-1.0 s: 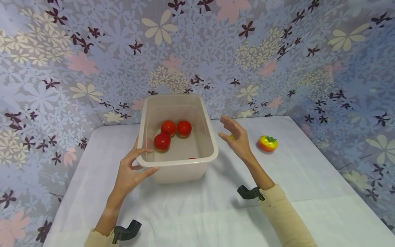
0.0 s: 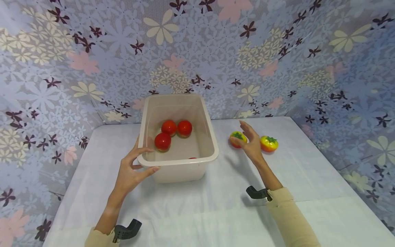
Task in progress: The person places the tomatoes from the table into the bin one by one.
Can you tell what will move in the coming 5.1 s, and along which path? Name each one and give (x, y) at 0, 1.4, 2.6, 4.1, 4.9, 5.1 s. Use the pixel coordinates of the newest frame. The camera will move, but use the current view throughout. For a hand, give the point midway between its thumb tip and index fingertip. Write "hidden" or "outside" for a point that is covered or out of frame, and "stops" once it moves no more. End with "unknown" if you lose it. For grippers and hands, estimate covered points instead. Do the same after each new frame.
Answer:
red and yellow tomato with green stem: (238, 140) (238, 139) (238, 139) (233, 133) (228, 129) (224, 127)
right hand: (241, 129) (244, 137) (244, 139) (240, 133) (234, 128) (231, 127)

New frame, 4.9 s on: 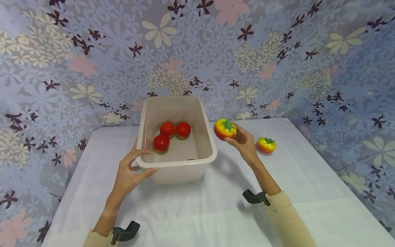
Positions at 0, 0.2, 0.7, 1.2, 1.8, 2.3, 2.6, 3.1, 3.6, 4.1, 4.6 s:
red and yellow tomato with green stem: (225, 130) (222, 128) (214, 128) (205, 129) (197, 136) (187, 142) stops
right hand: (232, 129) (229, 128) (222, 128) (213, 129) (208, 131) (212, 131) (215, 131) (227, 132) (248, 130) (262, 135) (271, 140)

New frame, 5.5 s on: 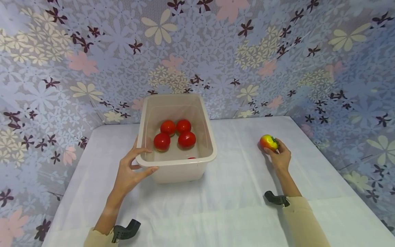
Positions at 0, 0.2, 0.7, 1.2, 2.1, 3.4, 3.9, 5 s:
red and yellow tomato with green stem: (268, 143) (268, 143) (260, 138) (249, 127) (222, 124) (196, 137) (193, 150) (193, 150)
right hand: (275, 142) (274, 142) (267, 137) (256, 128) (230, 124) (210, 128) (212, 131) (229, 142)

